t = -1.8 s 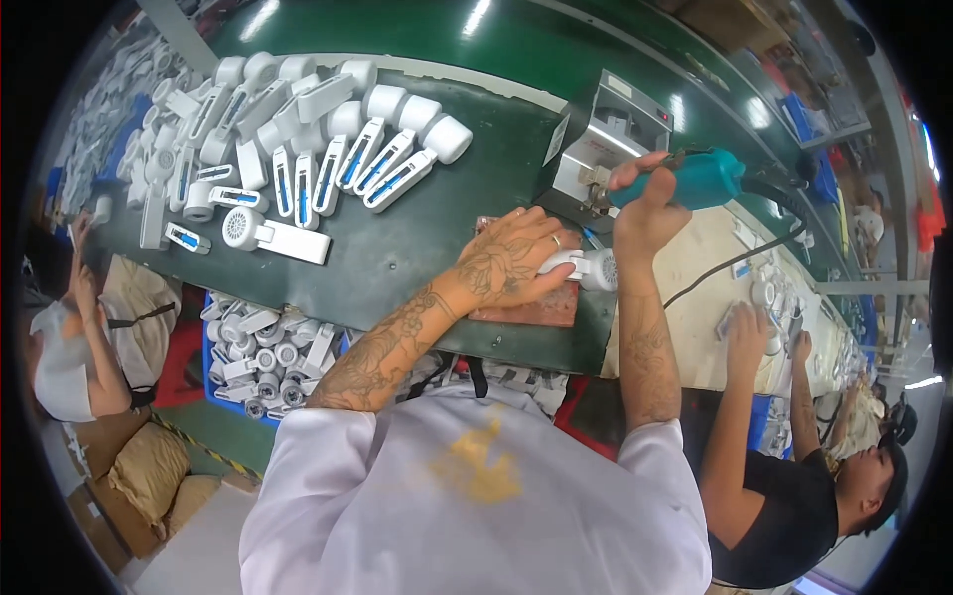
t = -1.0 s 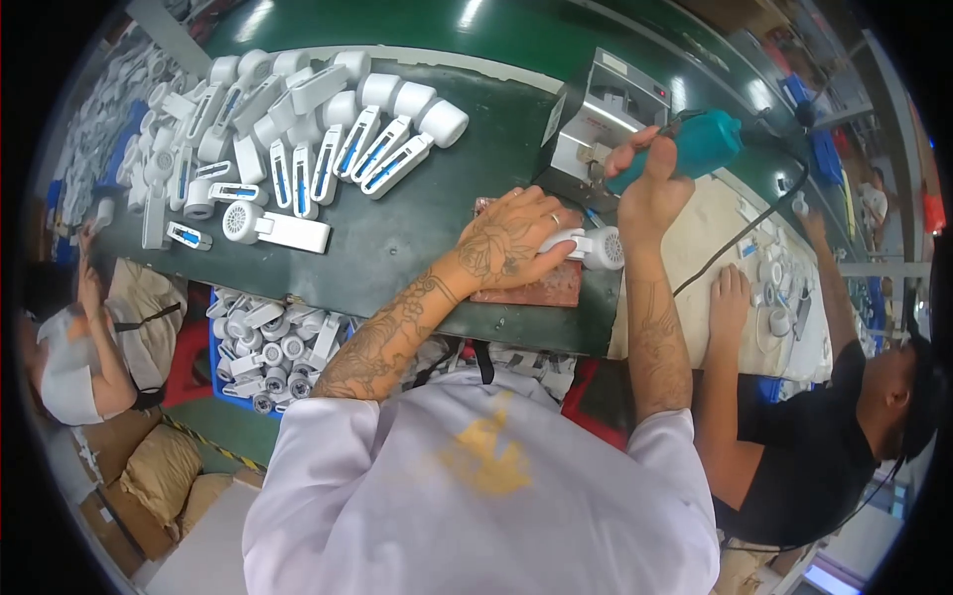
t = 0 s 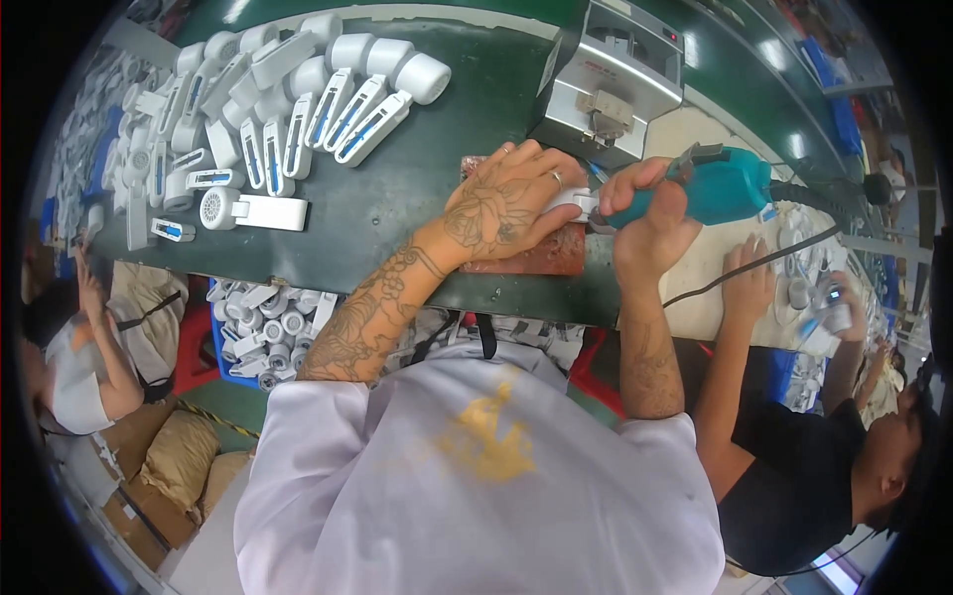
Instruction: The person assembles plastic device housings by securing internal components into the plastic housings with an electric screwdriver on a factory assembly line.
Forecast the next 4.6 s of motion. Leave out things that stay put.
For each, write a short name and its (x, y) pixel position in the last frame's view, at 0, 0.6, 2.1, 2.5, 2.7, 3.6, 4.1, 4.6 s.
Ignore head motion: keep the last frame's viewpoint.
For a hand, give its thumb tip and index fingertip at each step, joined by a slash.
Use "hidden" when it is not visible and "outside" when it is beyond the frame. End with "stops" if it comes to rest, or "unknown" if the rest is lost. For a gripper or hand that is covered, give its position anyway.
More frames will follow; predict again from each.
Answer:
teal electric screwdriver: (697, 190) (767, 231) (694, 209) (689, 204) (690, 212) (660, 186) stops
white handheld fan housing: (578, 204) (586, 236) (138, 249) (112, 243) (116, 214) hidden hidden hidden
left hand: (569, 213)/(577, 184) (550, 245)/(565, 211) (135, 257)/(139, 261) (118, 223)/(125, 234) (128, 212)/(135, 222) (429, 358)/(408, 342) outside/(519, 587) outside/(490, 571)
right hand: (670, 191)/(639, 176) (762, 214)/(739, 193) (651, 204)/(669, 186) (646, 203)/(656, 192) (636, 206)/(642, 196) (630, 200)/(660, 184) stops

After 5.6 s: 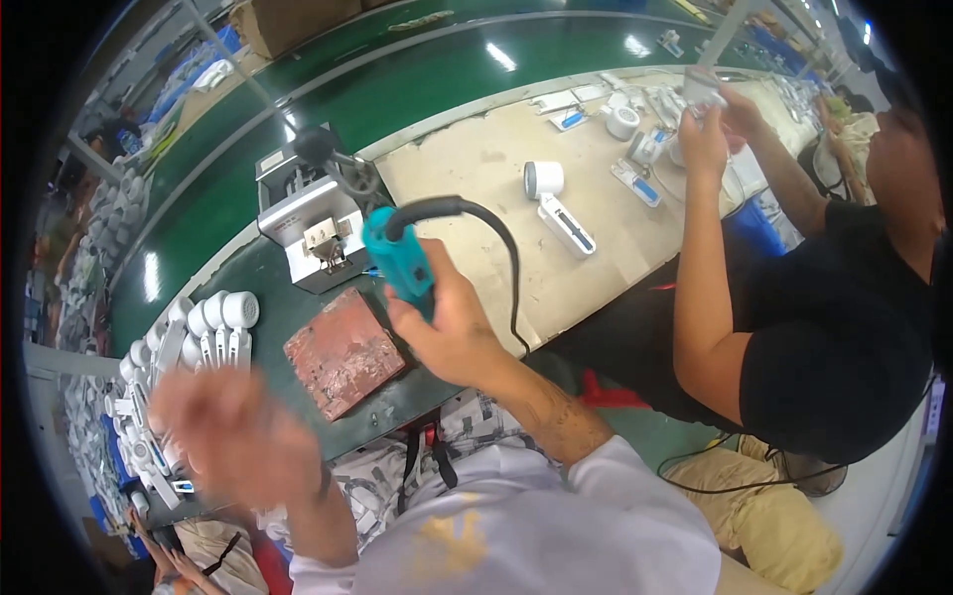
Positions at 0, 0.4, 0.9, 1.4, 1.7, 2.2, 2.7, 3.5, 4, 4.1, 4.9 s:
teal electric screwdriver: (399, 262) (533, 303) (545, 282) (482, 256) (408, 239) (305, 192) (330, 214) (342, 228) (310, 187) (313, 190) (349, 253)
white handheld fan housing: (554, 205) (554, 205) (535, 198) (259, 347) (262, 373) (258, 373) (254, 373) (252, 377) (251, 379) (252, 383) (248, 376)
left hand: (206, 425)/(212, 404) (579, 214)/(527, 211) (526, 231)/(508, 224) (396, 329)/(383, 309) (379, 333)/(371, 323) (374, 322)/(368, 306) (371, 321)/(366, 311) unknown
right hand: (399, 302)/(402, 254) (497, 338)/(503, 301) (505, 312)/(517, 272) (451, 278)/(451, 242) (398, 236)/(366, 210) (276, 207)/(298, 201) (294, 227)/(313, 221) (316, 242)/(335, 250) (280, 199)/(298, 196) (284, 201)/(301, 198) (321, 263)/(338, 254)

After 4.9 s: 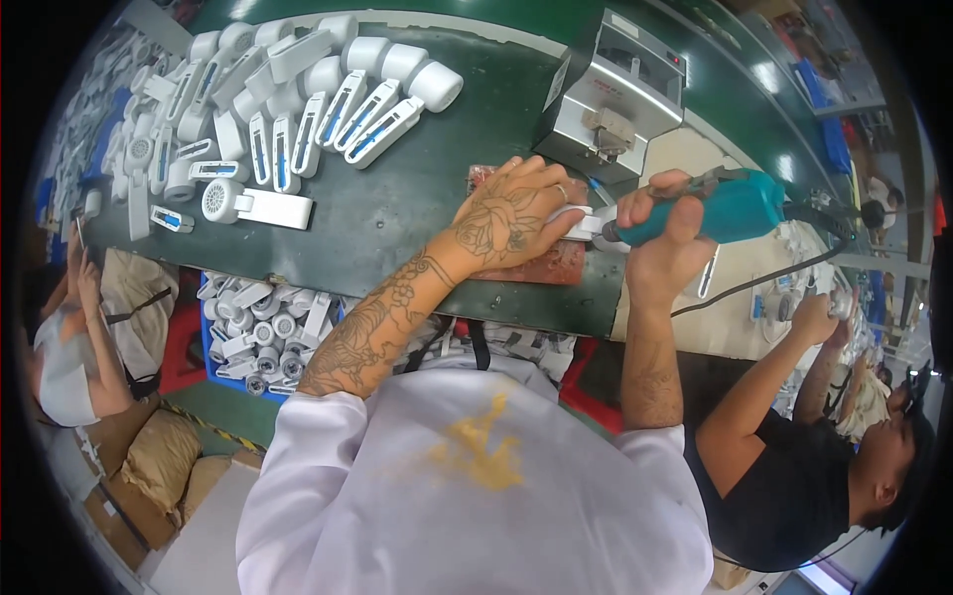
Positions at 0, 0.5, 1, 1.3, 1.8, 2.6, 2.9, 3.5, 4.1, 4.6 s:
teal electric screwdriver: (703, 210) (697, 212) (711, 258) (728, 316) (687, 291) (685, 312) (668, 303) (697, 345) (729, 330) (710, 119)
white handheld fan housing: (587, 223) (588, 226) (606, 252) (559, 213) (157, 246) (127, 220) (119, 208) hidden hidden hidden
white handheld fan housing: (707, 268) (707, 268) (707, 268) (707, 268) (707, 268) (707, 268) (707, 268) (745, 257) (685, 253) (590, 232)
left hand: (575, 218)/(566, 208) (575, 220)/(569, 209) (580, 260)/(581, 234) (521, 252)/(509, 218) (149, 264)/(181, 249) (132, 216)/(143, 222) (128, 206)/(110, 217) (716, 270)/(704, 238) (629, 248)/(631, 227) (571, 241)/(570, 201)
right hand: (694, 198)/(661, 179) (683, 204)/(648, 195) (733, 260)/(688, 227) (765, 331)/(716, 276) (708, 304)/(652, 256) (699, 321)/(652, 269) (656, 318)/(638, 259) (679, 354)/(664, 311) (718, 327)/(696, 295) (695, 96)/(664, 85)

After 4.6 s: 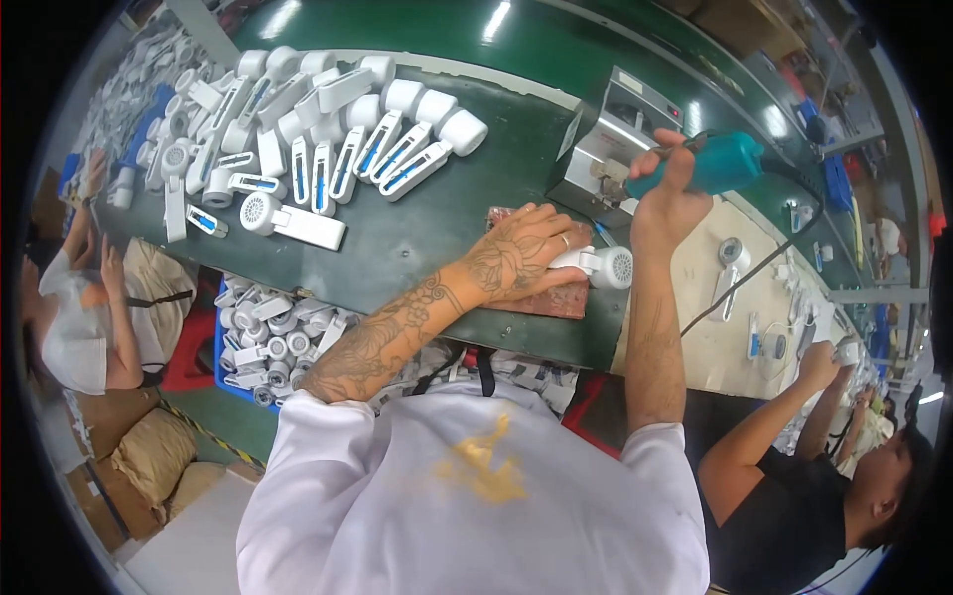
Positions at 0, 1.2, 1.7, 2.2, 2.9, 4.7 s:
teal electric screwdriver: (700, 167) (682, 208) (706, 181) (699, 199) (682, 237) (691, 403)
left hand: (577, 278)/(578, 241) (579, 273)/(580, 232) (580, 269)/(577, 236) (576, 262)/(580, 234) (576, 262)/(588, 233) (732, 289)/(711, 266)
right hand: (686, 147)/(662, 137) (667, 196)/(641, 203) (691, 155)/(668, 149) (682, 174)/(652, 178) (663, 225)/(641, 225) (653, 394)/(663, 373)

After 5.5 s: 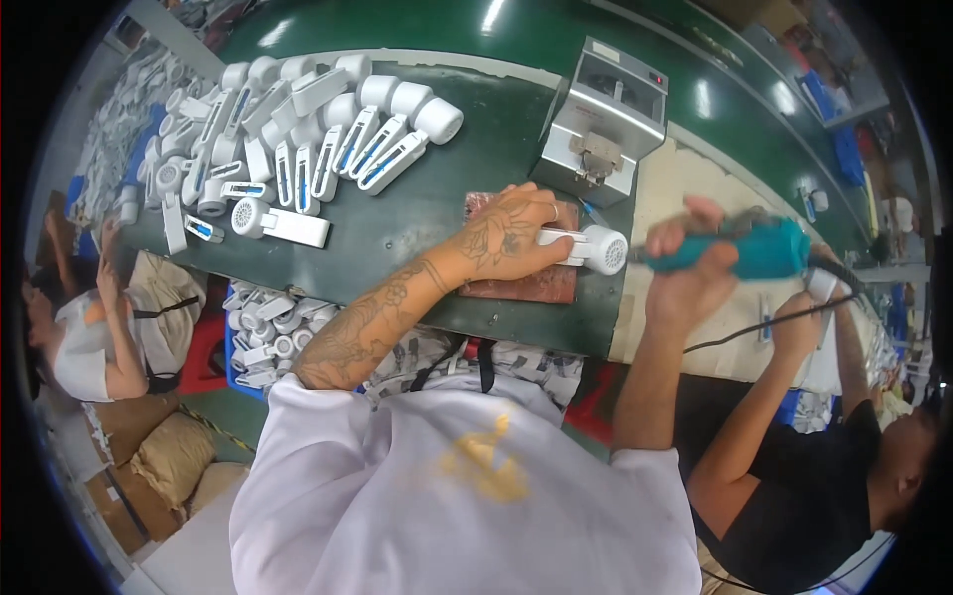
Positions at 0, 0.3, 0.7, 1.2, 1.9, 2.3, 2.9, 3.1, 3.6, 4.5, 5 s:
teal electric screwdriver: (730, 250) (678, 129) (665, 129) (678, 187) (689, 171) (675, 135) (679, 221) (672, 223) (683, 244) (680, 337) (709, 383)
white handheld fan housing: (582, 247) (577, 247) (576, 243) (578, 246) (582, 246) (583, 248) (582, 244) (580, 244) (592, 254) (188, 243) (188, 243)
white handheld fan housing: (755, 241) (755, 241) (755, 241) (755, 241) (755, 241) (755, 241) (755, 241) (755, 241) (755, 241) (755, 241) (710, 251)
left hand: (563, 250)/(565, 232) (561, 242)/(569, 223) (563, 241)/(567, 225) (564, 241)/(566, 226) (564, 242)/(567, 222) (567, 244)/(564, 229) (564, 241)/(565, 226) (568, 243)/(566, 229) (567, 273)/(573, 245) (552, 176)/(552, 161) (713, 282)/(700, 256)
right hand: (729, 252)/(684, 199) (654, 108)/(635, 105) (641, 114)/(623, 120) (656, 170)/(633, 165) (669, 145)/(641, 141) (653, 115)/(637, 120) (667, 211)/(635, 195) (662, 215)/(633, 209) (697, 240)/(663, 222) (641, 332)/(644, 307) (676, 378)/(680, 353)

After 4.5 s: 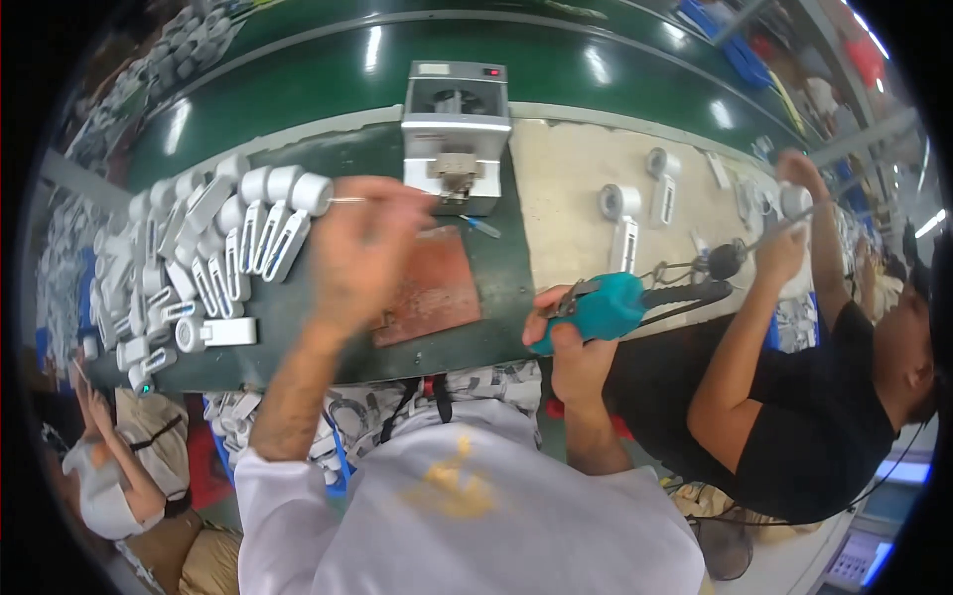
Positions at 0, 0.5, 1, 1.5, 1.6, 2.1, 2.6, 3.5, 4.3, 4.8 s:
teal electric screwdriver: (593, 312) (643, 346) (617, 253) (501, 122) (501, 118) (517, 167) (515, 169) (504, 137) (527, 202) (627, 267)
white handheld fan housing: (622, 223) (625, 213) (476, 259) (465, 262) (464, 260) (467, 259) (462, 260) (461, 259) (456, 259) (402, 252)
left hand: (404, 213)/(405, 197) (630, 241)/(610, 221) (468, 270)/(467, 252) (458, 259)/(458, 239) (457, 259)/(457, 237) (457, 259)/(456, 242) (456, 257)/(457, 236) (452, 253)/(453, 239) (451, 253)/(451, 244) (397, 273)/(382, 242)
right hand: (548, 323)/(548, 297) (603, 354)/(604, 327) (620, 261)/(566, 226) (474, 115)/(466, 124) (474, 111)/(465, 125) (495, 163)/(479, 163) (488, 162)/(478, 175) (483, 128)/(472, 143) (506, 202)/(492, 207) (676, 267)/(600, 225)

